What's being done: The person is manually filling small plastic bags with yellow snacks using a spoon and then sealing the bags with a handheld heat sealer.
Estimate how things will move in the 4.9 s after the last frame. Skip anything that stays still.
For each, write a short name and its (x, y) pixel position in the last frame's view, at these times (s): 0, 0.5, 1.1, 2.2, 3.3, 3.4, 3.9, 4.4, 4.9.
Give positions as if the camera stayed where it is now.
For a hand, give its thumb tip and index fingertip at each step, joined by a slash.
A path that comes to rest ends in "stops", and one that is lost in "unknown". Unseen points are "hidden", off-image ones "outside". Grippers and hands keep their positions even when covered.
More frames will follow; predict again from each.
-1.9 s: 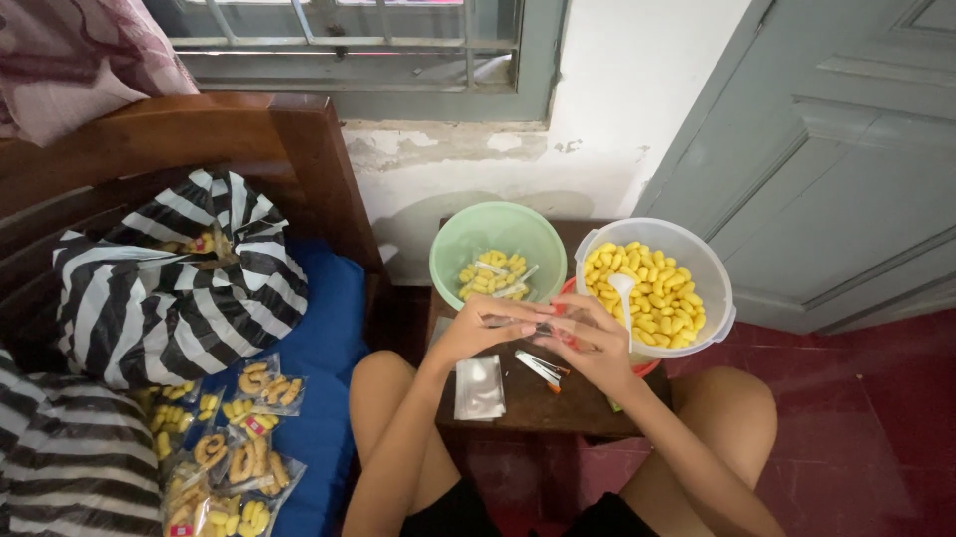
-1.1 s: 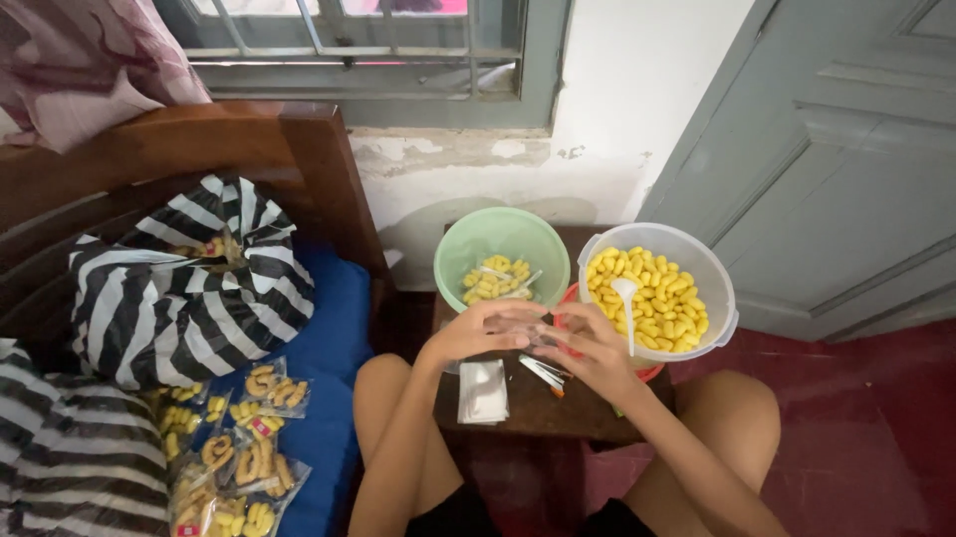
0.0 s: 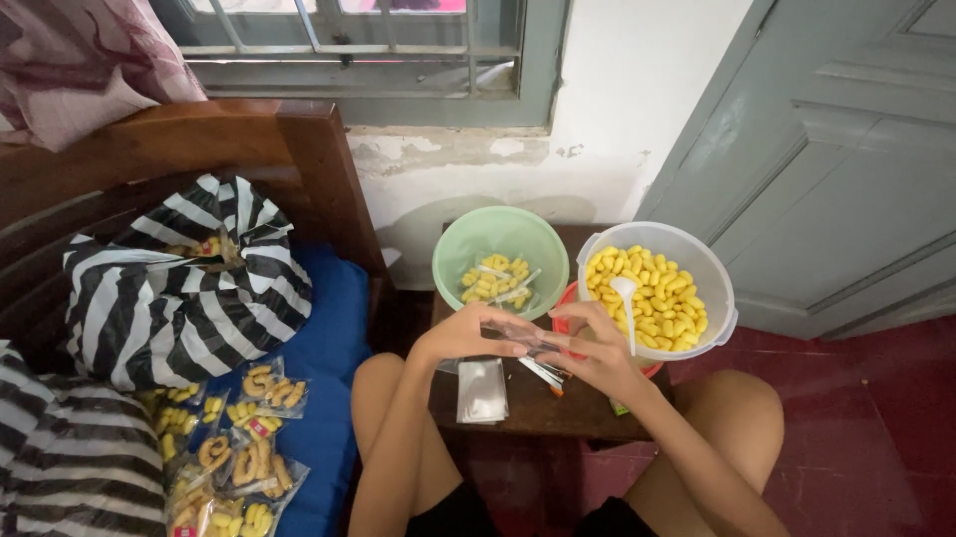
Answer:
small clear plastic bag: (523, 337) (521, 332) (522, 335) (530, 332) (553, 249) (549, 253) (538, 267) (539, 272) (546, 284)
white plastic spoon: (627, 306) (627, 306) (627, 306) (627, 306) (644, 265) (643, 265) (639, 270) (649, 272) (647, 272)
left hand: (524, 356)/(536, 330) (524, 350)/(533, 325) (520, 348)/(531, 329) (508, 344)/(525, 320) (539, 265)/(546, 245) (535, 274)/(543, 248) (530, 294)/(527, 258) (532, 296)/(525, 261) (541, 304)/(536, 271)
right hand: (541, 355)/(539, 335) (540, 351)/(540, 333) (542, 353)/(540, 332) (591, 341)/(588, 340) (641, 264)/(643, 257) (639, 262)/(642, 258) (639, 273)/(644, 269) (655, 265)/(655, 256) (655, 263)/(656, 254)

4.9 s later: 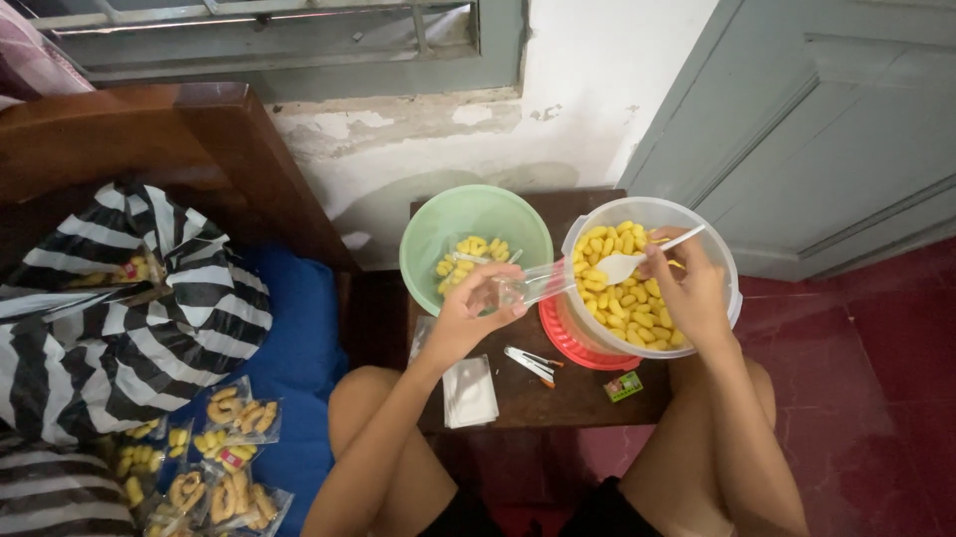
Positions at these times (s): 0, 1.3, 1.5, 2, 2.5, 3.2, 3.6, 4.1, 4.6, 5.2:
white plastic spoon: (645, 257) (635, 258) (640, 256) (646, 256) (618, 271) (621, 270) (626, 268) (635, 265) (658, 260) (654, 265)
right hand: (654, 247)/(654, 236) (640, 260)/(635, 257) (644, 253)/(639, 250) (651, 251)/(648, 239) (625, 277)/(618, 269) (623, 272)/(623, 255) (628, 270)/(637, 245) (646, 259)/(648, 237) (674, 248)/(676, 236) (671, 253)/(672, 243)

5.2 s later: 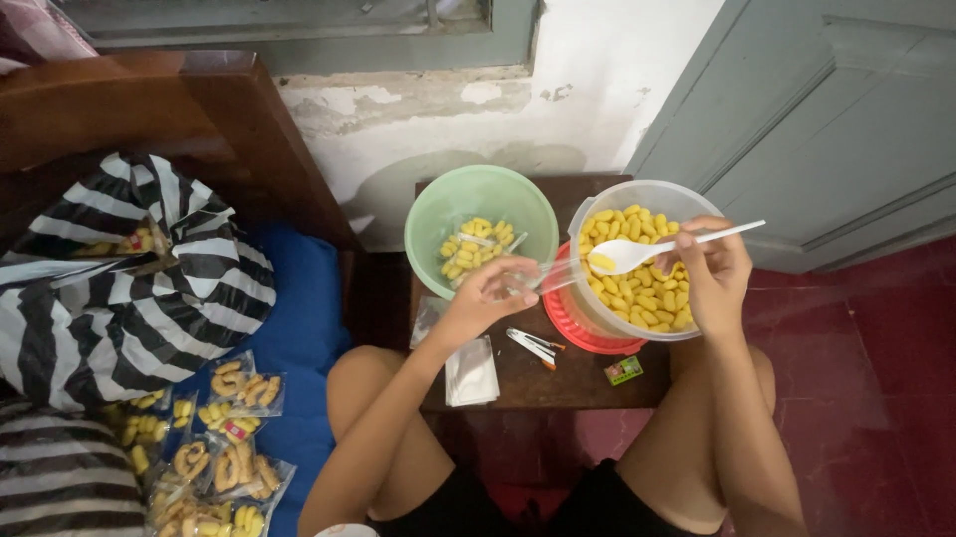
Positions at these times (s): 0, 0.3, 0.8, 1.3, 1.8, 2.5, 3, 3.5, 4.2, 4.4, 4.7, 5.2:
small clear plastic bag: (542, 277) (543, 278) (545, 275) (546, 278) (548, 281) (543, 292) (545, 284) (544, 294) (537, 297) (538, 295) (539, 294) (536, 279)
white plastic spoon: (666, 246) (663, 249) (664, 249) (665, 250) (657, 254) (612, 274) (633, 267) (611, 283) (612, 285) (612, 285) (615, 284) (625, 269)
yellow snack piece: (602, 261) (600, 265) (600, 265) (600, 268) (593, 274) (555, 289) (550, 285) (544, 303) hidden hidden hidden (524, 286)
left hand: (538, 302)/(535, 261) (539, 300)/(536, 262) (534, 295)/(537, 265) (524, 285)/(537, 270) (521, 280)/(539, 275) (524, 278)/(541, 301) (523, 279)/(535, 300) (521, 275)/(539, 282) (539, 301)/(539, 275) (545, 307)/(547, 267) (543, 299)/(549, 272) (546, 299)/(538, 251)
right hand: (684, 234)/(685, 224) (680, 236)/(682, 227) (679, 237)/(682, 226) (682, 237)/(683, 227) (673, 240)/(675, 230) (616, 280)/(616, 272) (651, 274)/(640, 271) (618, 289)/(617, 286) (625, 288)/(620, 286) (619, 291)/(617, 286) (624, 288)/(620, 285) (638, 274)/(635, 268)

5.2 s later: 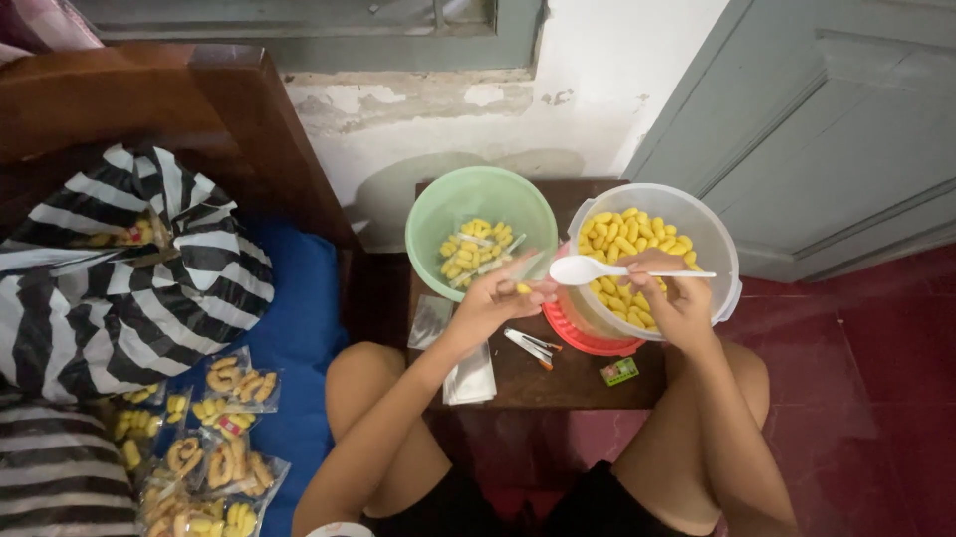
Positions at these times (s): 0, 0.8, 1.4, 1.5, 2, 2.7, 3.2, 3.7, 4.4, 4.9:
small clear plastic bag: (535, 280) (537, 285) (539, 268) stops
white plastic spoon: (621, 272) (610, 282) (661, 248) (664, 244) (652, 240) (644, 241) (637, 242) (637, 244) stops
left hand: (544, 300)/(537, 254) (540, 286)/(550, 270) (521, 270)/(524, 263) (516, 263)/(521, 256) (516, 261)/(519, 245) (516, 262)/(521, 252) (517, 262)/(522, 256) stops
right hand: (634, 276)/(631, 271) (616, 289)/(616, 284) (687, 240)/(677, 237) (691, 236)/(680, 232) (667, 227)/(668, 228) (648, 233)/(654, 233) (639, 240)/(644, 235) stops

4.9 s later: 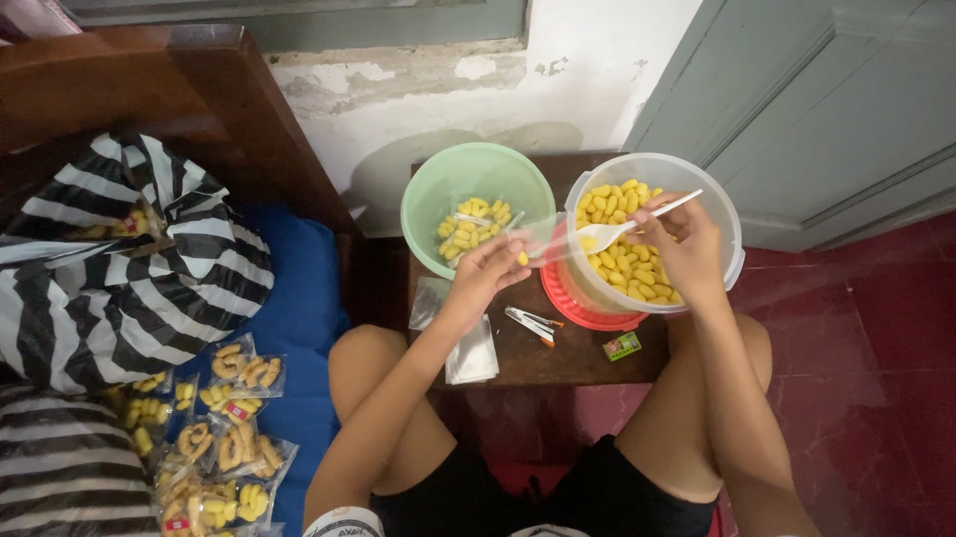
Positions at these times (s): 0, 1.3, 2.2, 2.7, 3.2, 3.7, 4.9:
white plastic spoon: (635, 224) (660, 209) (633, 227) (610, 238) (618, 234) (611, 246) (649, 221)
yellow snack piece: (521, 258) (519, 259) (523, 261) (533, 262) (526, 254) (525, 256) (501, 251)
yellow snack piece: (587, 243) (602, 223) (577, 244) (558, 248) (540, 253) (540, 260) (513, 249)
left hand: (519, 244)/(524, 238) (512, 243)/(516, 243) (516, 246)/(521, 245) (533, 269)/(534, 247) (534, 264)/(534, 240) (536, 264)/(536, 244) (520, 253)/(521, 245)
right hand: (639, 213)/(650, 202) (683, 196)/(696, 181) (647, 215)/(659, 202) (617, 235)/(631, 225) (631, 237)/(639, 233) (620, 250)/(626, 245) (662, 208)/(671, 205)

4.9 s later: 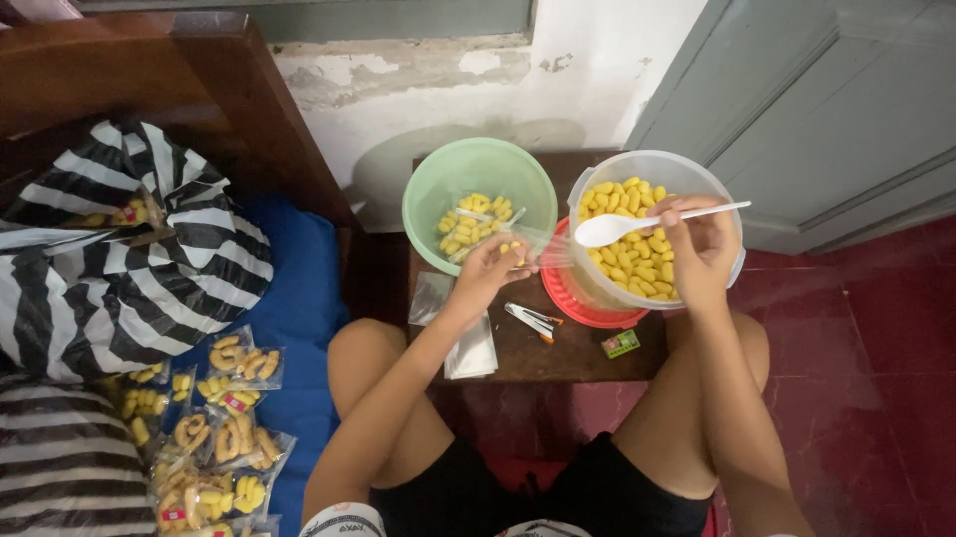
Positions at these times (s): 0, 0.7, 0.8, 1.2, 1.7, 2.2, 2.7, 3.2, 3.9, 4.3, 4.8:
white plastic spoon: (654, 221) (679, 203) (673, 204) (653, 216) (650, 215) (644, 219) (640, 219) (656, 210) (648, 217) (639, 227) (613, 242)
yellow snack piece: (505, 248) (512, 242) (511, 242) hidden hidden hidden (518, 260) (519, 260) (519, 261) (523, 267) (542, 281)
yellow snack piece: (517, 246) (527, 244) (526, 245) (531, 253) (534, 254) (531, 253) (530, 253) (531, 253) (531, 255) (535, 261) (551, 269)
yellow snack piece: hidden hidden hidden hidden hidden (590, 230) (591, 232) (598, 215) (589, 228) (581, 237) (556, 253)
left hand: (524, 250)/(524, 242) (526, 246)/(523, 232) (524, 245)/(524, 234) (521, 244)/(522, 238) (526, 247)/(526, 237) (523, 246)/(523, 239) (523, 246)/(524, 239) (521, 244)/(524, 238) (521, 245)/(522, 245) (525, 252)/(524, 256) (538, 270)/(543, 259)
right hand: (668, 208)/(677, 205) (692, 188)/(698, 186) (687, 190)/(691, 187) (663, 199)/(670, 192) (650, 205)/(660, 204) (652, 206)/(673, 192) (647, 209)/(669, 195) (672, 199)/(696, 180) (666, 208)/(692, 180) (653, 219)/(676, 193) (620, 250)/(637, 242)

